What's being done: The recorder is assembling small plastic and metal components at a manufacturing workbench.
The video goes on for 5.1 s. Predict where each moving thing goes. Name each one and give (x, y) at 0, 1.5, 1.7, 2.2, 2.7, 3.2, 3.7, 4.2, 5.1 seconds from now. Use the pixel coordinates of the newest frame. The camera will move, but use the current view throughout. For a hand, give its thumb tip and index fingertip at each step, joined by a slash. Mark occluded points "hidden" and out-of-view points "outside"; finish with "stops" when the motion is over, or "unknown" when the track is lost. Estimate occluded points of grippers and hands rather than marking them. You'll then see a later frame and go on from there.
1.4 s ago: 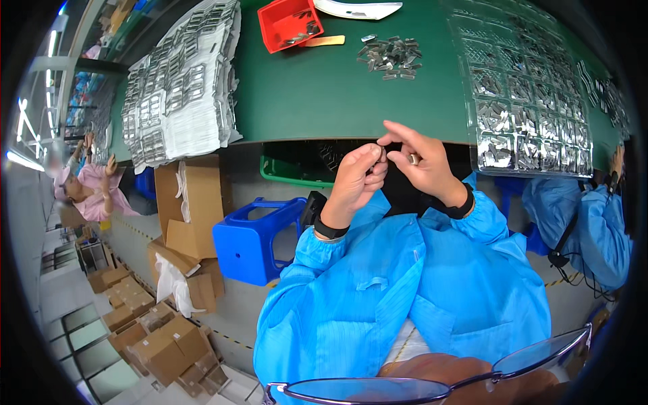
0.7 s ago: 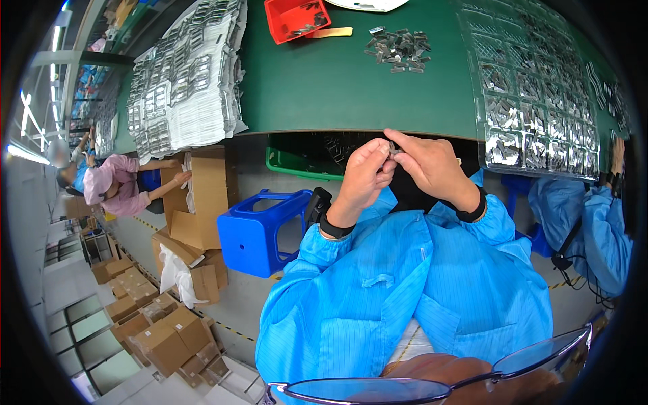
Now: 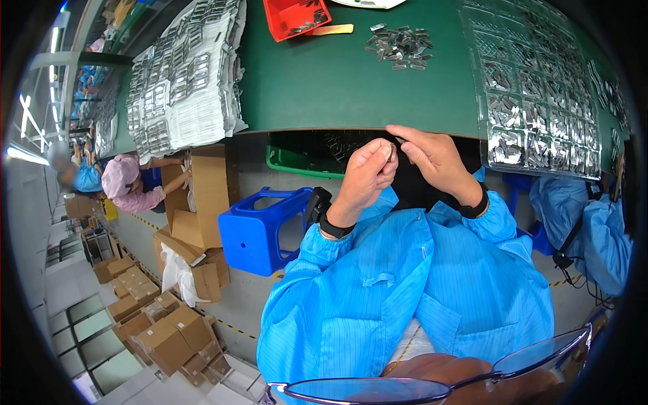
slim metal hand tool: hidden (419, 138) (418, 133) hidden hidden hidden hidden (465, 142) (419, 137)
handful of small metal pieces: (388, 158) (384, 147) (385, 143) (386, 146) (386, 147) (382, 151) (373, 161) (366, 150) (382, 163)
small oblong metal piece: hidden hidden hidden hidden hidden hidden hidden (400, 111) (388, 140)
left hand: (384, 145)/(389, 159) (391, 138)/(396, 138) (386, 135)/(392, 139) (382, 135)/(390, 143) (383, 137)/(389, 145) (380, 139)/(386, 150) (375, 140)/(379, 151) (366, 129)/(374, 140) (385, 143)/(395, 150)
right hand: (402, 151)/(393, 132) (399, 132)/(395, 128) (396, 130)/(392, 126) (403, 138)/(396, 118) (397, 144)/(388, 121) (401, 135)/(393, 124) (406, 100)/(404, 87) (409, 130)/(408, 112) (396, 137)/(389, 114)

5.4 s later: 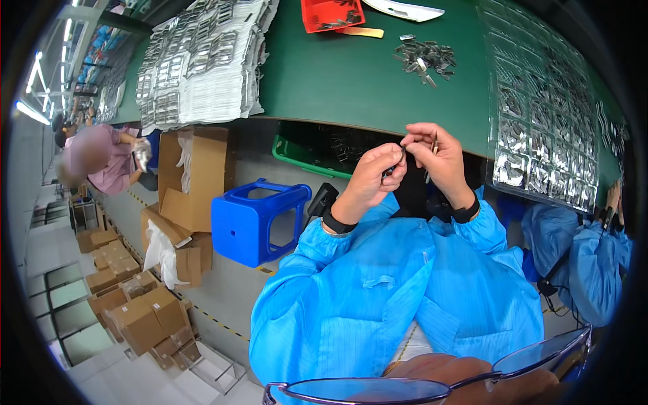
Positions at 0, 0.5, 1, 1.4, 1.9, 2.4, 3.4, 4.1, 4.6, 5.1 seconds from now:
handful of small metal pieces: (389, 170) (394, 172) (396, 165) (396, 166) (395, 167) (390, 164) (387, 154) (391, 162) stops
left hand: (397, 150)/(397, 163) (399, 151)/(404, 160) (396, 150)/(401, 159) (394, 153)/(400, 162) (395, 153)/(400, 166) (392, 151)/(391, 163) (391, 133)/(398, 146) (397, 141)/(402, 152) (395, 147)/(398, 155) (395, 148)/(400, 156)
right hand: (414, 143)/(408, 127) (414, 149)/(411, 133) (415, 157)/(409, 131) (408, 162)/(403, 137) (416, 157)/(406, 142) (417, 118)/(416, 104) (417, 149)/(415, 132) (410, 150)/(412, 121) (409, 161)/(401, 132) (407, 157)/(398, 138)

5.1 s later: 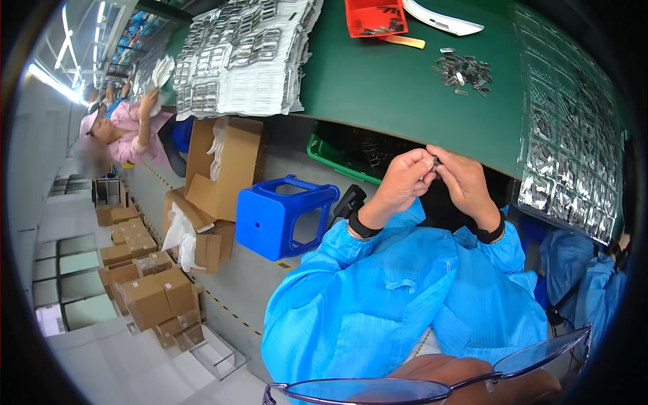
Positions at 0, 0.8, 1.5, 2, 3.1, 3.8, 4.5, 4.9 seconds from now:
slim metal hand tool: hidden hidden (492, 172) (450, 182) (443, 213) hidden hidden hidden
handful of small metal pieces: (425, 172) (413, 167) (404, 160) (418, 159) (419, 162) (418, 170) (418, 172) (413, 171)
small oblong metal piece: hidden hidden hidden (440, 140) (426, 152) (425, 165) (424, 166) (415, 164)
left hand: (427, 158)/(432, 166) (415, 156)/(416, 164) (412, 146)/(417, 145) (423, 147)/(432, 143) (420, 149)/(425, 153) (417, 157)/(423, 159) (416, 161)/(420, 165) (410, 161)/(417, 164)
right hand: (439, 168)/(432, 148) (426, 145)/(424, 141) (445, 153)/(447, 140) (451, 138)/(449, 134) (437, 177)/(428, 195) (435, 174)/(431, 144) (432, 176)/(422, 154) (433, 163)/(426, 145)

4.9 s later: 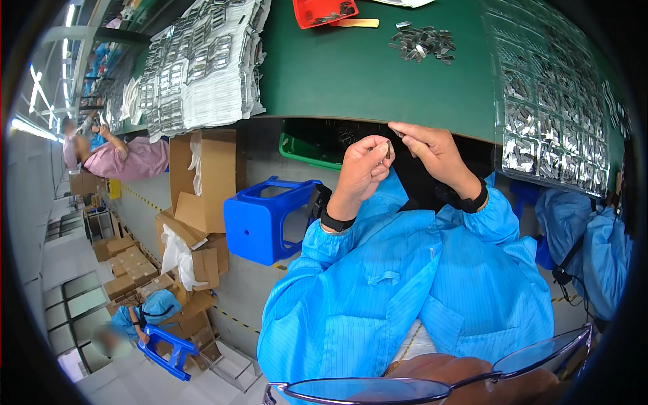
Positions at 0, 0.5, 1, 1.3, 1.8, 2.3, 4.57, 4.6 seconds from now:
slim metal hand tool: hidden (406, 123) (469, 137) (438, 138) (441, 120) (447, 124) (444, 141) (444, 141)
handful of small metal pieces: (386, 154) (378, 158) (370, 148) (376, 143) (395, 137) (393, 129) (410, 158) (411, 157)
small oblong metal piece: hidden hidden (420, 77) (424, 79) (431, 82) (438, 85) stops
left hand: (382, 145)/(390, 147) (379, 146)/(382, 149) (370, 133)/(375, 138) (376, 127)/(384, 132) (395, 124)/(403, 122) (408, 127)/(409, 113) (411, 136)/(421, 144) (411, 136)/(422, 143)
right hand: (406, 143)/(395, 125) (391, 122)/(393, 122) (422, 113)/(426, 90) (422, 131)/(419, 115) (435, 116)/(433, 106) (428, 117)/(430, 110) (422, 139)/(419, 131) (422, 139)/(418, 132)

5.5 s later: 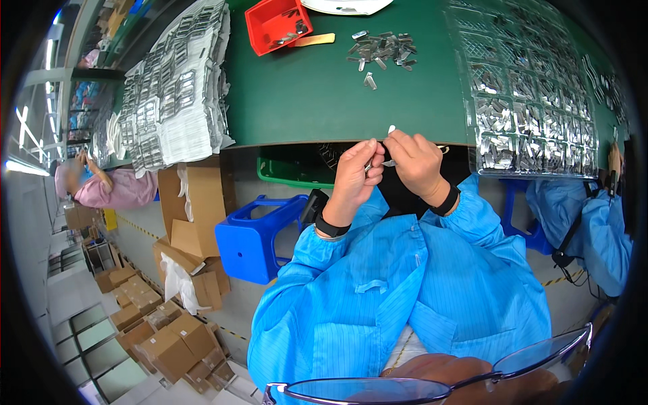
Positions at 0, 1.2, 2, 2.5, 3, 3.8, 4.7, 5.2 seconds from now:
slim metal hand tool: (439, 150) (428, 165) (417, 152) (414, 146) (415, 144) hidden (452, 166) (416, 159)
handful of small metal pieces: (369, 165) (386, 168) (382, 167) (379, 166) (378, 169) (382, 167) stops
small oblong metal piece: (391, 130) (393, 148) (387, 147) (382, 146) (386, 147) (389, 154) (388, 162) hidden
left hand: (370, 141)/(380, 149) (388, 147)/(401, 148) (378, 144)/(391, 150) (375, 144)/(390, 155) (376, 144)/(392, 154) (380, 151)/(387, 162) (379, 156)/(387, 169) (385, 153)/(397, 160)
right hand: (396, 149)/(392, 136) (404, 154)/(404, 143) (393, 152)/(386, 135) (390, 146)/(381, 137) (394, 139)/(385, 140) (408, 154)/(394, 135) (396, 157)/(389, 144) (397, 153)/(391, 155)

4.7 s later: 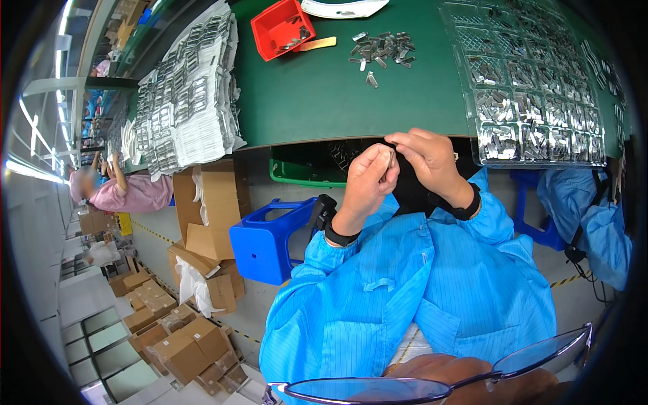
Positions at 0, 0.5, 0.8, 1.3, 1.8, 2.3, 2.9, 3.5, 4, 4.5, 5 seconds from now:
red plastic bin: (282, 28) (282, 28) (282, 28) (282, 28) (282, 28) (282, 28) (282, 28) (282, 28) (283, 26) (290, 32) (298, 35)
yellow-handled knife: (317, 44) (317, 44) (317, 44) (317, 44) (317, 44) (317, 44) (317, 44) (325, 49) (302, 76) stops
slim metal hand tool: (455, 156) (418, 151) hidden hidden hidden hidden hidden hidden hidden hidden hidden
handful of small metal pieces: (387, 164) (389, 165) (398, 108) (474, 28) (473, 41) (473, 41) (473, 41) hidden hidden hidden hidden
left hand: (382, 149)/(391, 162) (389, 146)/(401, 153) (408, 85)/(408, 100) (477, 27)/(476, 30) (475, 27)/(469, 29) (471, 24)/(479, 19) (335, 69)/(334, 55) (328, 67)/(321, 54) (290, 61)/(285, 54) (274, 52)/(260, 51) (279, 55)/(273, 40)
right hand: (399, 150)/(391, 137) (399, 146)/(394, 148) (416, 164)/(411, 167) (436, 175)/(436, 178) (442, 175)/(441, 176) (446, 181)/(443, 178) (419, 168)/(416, 159) (423, 146)/(421, 138) (433, 148)/(431, 139) (425, 170)/(422, 162) (397, 156)/(391, 140)

